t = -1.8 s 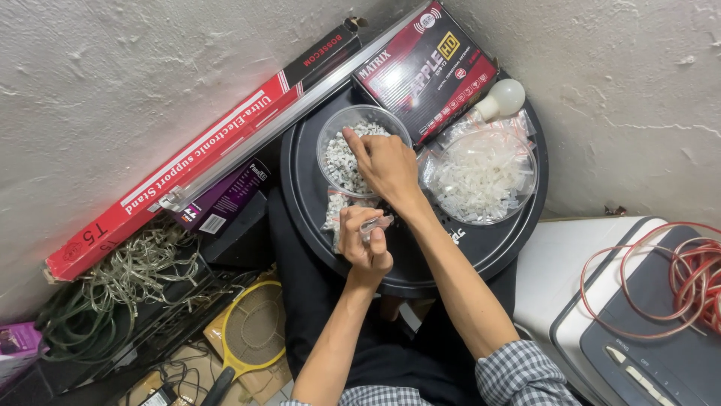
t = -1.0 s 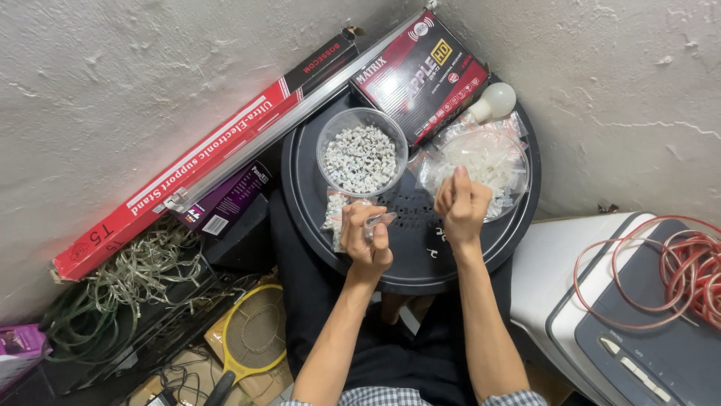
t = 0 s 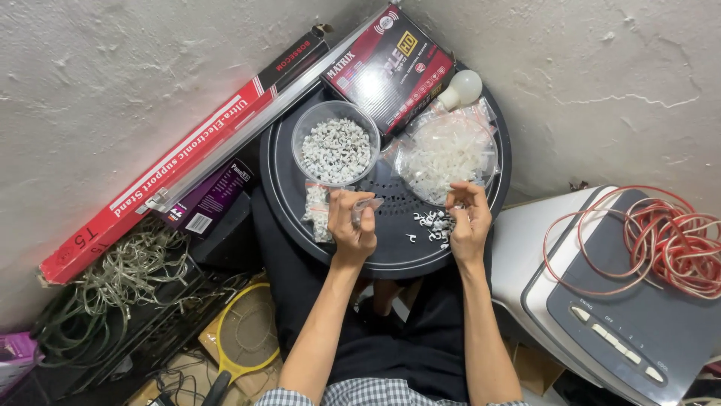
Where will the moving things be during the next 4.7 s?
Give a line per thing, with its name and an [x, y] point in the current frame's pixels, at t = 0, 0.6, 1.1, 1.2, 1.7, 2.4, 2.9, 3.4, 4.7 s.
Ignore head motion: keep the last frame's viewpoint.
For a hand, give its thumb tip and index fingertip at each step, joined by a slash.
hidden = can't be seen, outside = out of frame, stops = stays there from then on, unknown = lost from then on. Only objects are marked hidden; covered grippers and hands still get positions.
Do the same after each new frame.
small clear zip bag: [366, 206] [365, 210] [366, 211] [366, 210] [364, 210] [367, 207] [369, 206] [408, 197] [411, 204]
handful of white cable clips: [438, 224] [438, 224] [438, 224] [424, 224] [426, 233] [432, 223] stops
left hand: [368, 205]/[374, 197] [369, 208]/[373, 199] [369, 207]/[375, 198] [369, 208]/[373, 199] [369, 210]/[373, 199] [372, 205]/[376, 194] [372, 203]/[378, 193] [412, 200]/[416, 184] [422, 214]/[418, 192]
right hand: [454, 206]/[451, 185] [490, 200]/[461, 189] [447, 221]/[431, 204] [425, 220]/[411, 205] [417, 231]/[413, 223] [455, 216]/[445, 211] [430, 208]/[431, 202] [461, 194]/[455, 189] [433, 195]/[438, 191]

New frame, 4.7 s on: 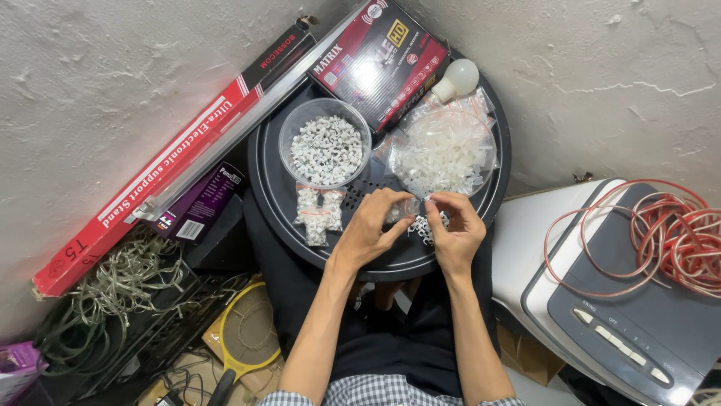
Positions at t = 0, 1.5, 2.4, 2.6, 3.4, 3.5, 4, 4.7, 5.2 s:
small clear zip bag: [403, 209] [402, 213] [386, 211] [388, 209] [390, 205] [391, 204] [394, 206] [396, 205] [401, 211]
left hand: [415, 220]/[411, 197] [411, 222]/[411, 199] [402, 208]/[398, 201] [397, 205]/[397, 208] [409, 211]/[396, 185] [409, 212]/[396, 185] [411, 221]/[399, 188] [409, 219]/[399, 185] [412, 220]/[410, 196]
right hand: [426, 199]/[432, 195] [421, 211]/[413, 198] [459, 214]/[444, 198] [461, 209]/[446, 203] [424, 209]/[423, 209] [422, 209]/[422, 209] [428, 209]/[424, 203] [429, 198]/[435, 192] [427, 207]/[437, 198]

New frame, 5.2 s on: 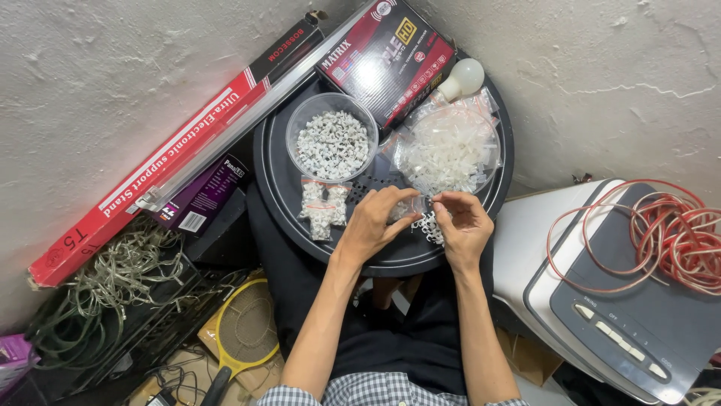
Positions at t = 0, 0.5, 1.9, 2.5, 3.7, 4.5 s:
right hand: [434, 203]/[444, 194] [429, 202]/[426, 198] [419, 210]/[414, 200] [407, 213]/[405, 210] [423, 205]/[416, 204] [429, 212]/[407, 206]

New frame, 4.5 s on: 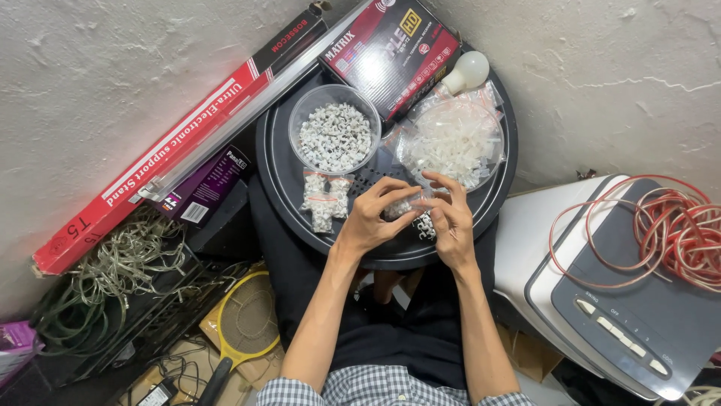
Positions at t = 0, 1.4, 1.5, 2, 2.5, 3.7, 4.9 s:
small clear zip bag: [407, 204] [408, 206] [407, 206] [408, 205] [406, 206] [394, 188] [394, 189]
left hand: [418, 209]/[420, 189] [420, 213]/[418, 193] [420, 213]/[419, 193] [420, 213]/[418, 191] [419, 213]/[420, 193] [406, 191]/[401, 176] [409, 193]/[397, 174]
right hand: [431, 206]/[409, 200] [422, 214]/[407, 202] [421, 216]/[408, 202] [425, 213]/[412, 203] [418, 212]/[404, 208] [443, 206]/[435, 201] [416, 210]/[411, 199]

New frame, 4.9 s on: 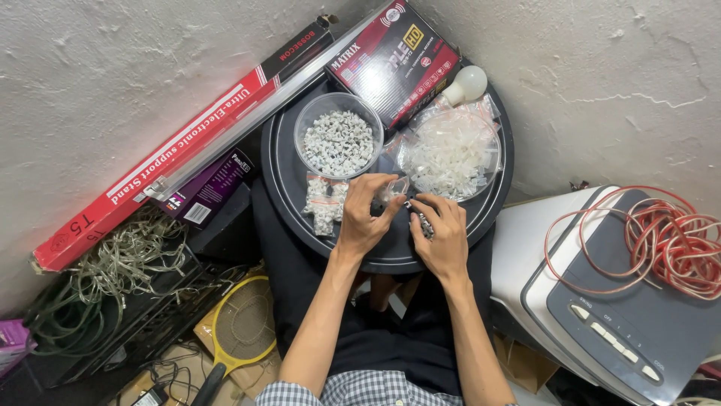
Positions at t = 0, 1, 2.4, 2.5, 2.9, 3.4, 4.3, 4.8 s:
small clear zip bag: [393, 191] [409, 204] [409, 207] [409, 207] [399, 195] [399, 197] [397, 192] [385, 190]
left hand: [407, 195]/[396, 177] [418, 211]/[416, 195] [419, 213]/[417, 197] [419, 213]/[417, 196] [412, 199]/[406, 183] [412, 201]/[406, 184] [405, 193]/[406, 177] [392, 194]/[392, 170]
right hand: [413, 213]/[409, 203] [430, 198]/[433, 191] [446, 195]/[435, 180] [463, 195]/[458, 167] [438, 215]/[420, 210] [412, 220]/[410, 215] [416, 205]/[409, 202] [435, 197]/[435, 187]

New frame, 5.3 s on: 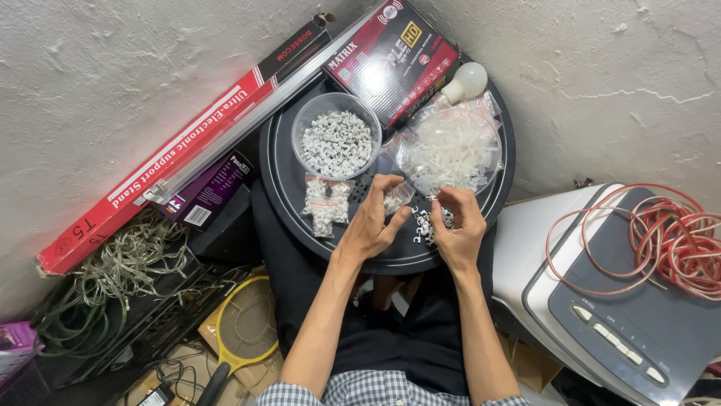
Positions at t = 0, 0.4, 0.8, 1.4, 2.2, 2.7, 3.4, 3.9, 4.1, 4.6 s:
small clear zip bag: [397, 197] [410, 208] [410, 210] [411, 209] [409, 211] [409, 212] [391, 190] [391, 194] [399, 199] [409, 210]
left hand: [411, 207]/[401, 179] [419, 217]/[421, 197] [419, 218]/[424, 199] [418, 218]/[422, 198] [415, 218]/[419, 200] [416, 216]/[420, 199] [397, 191]/[400, 165] [408, 210]/[396, 163] [408, 211]/[412, 177] [415, 218]/[424, 196]
right hand: [435, 198]/[440, 185] [436, 202]/[442, 189] [430, 206]/[427, 200] [440, 210]/[430, 198] [422, 219]/[419, 194] [432, 222]/[424, 195] [414, 210]/[419, 206] [412, 210]/[416, 213] [420, 208]/[423, 209] [429, 204]/[434, 205]

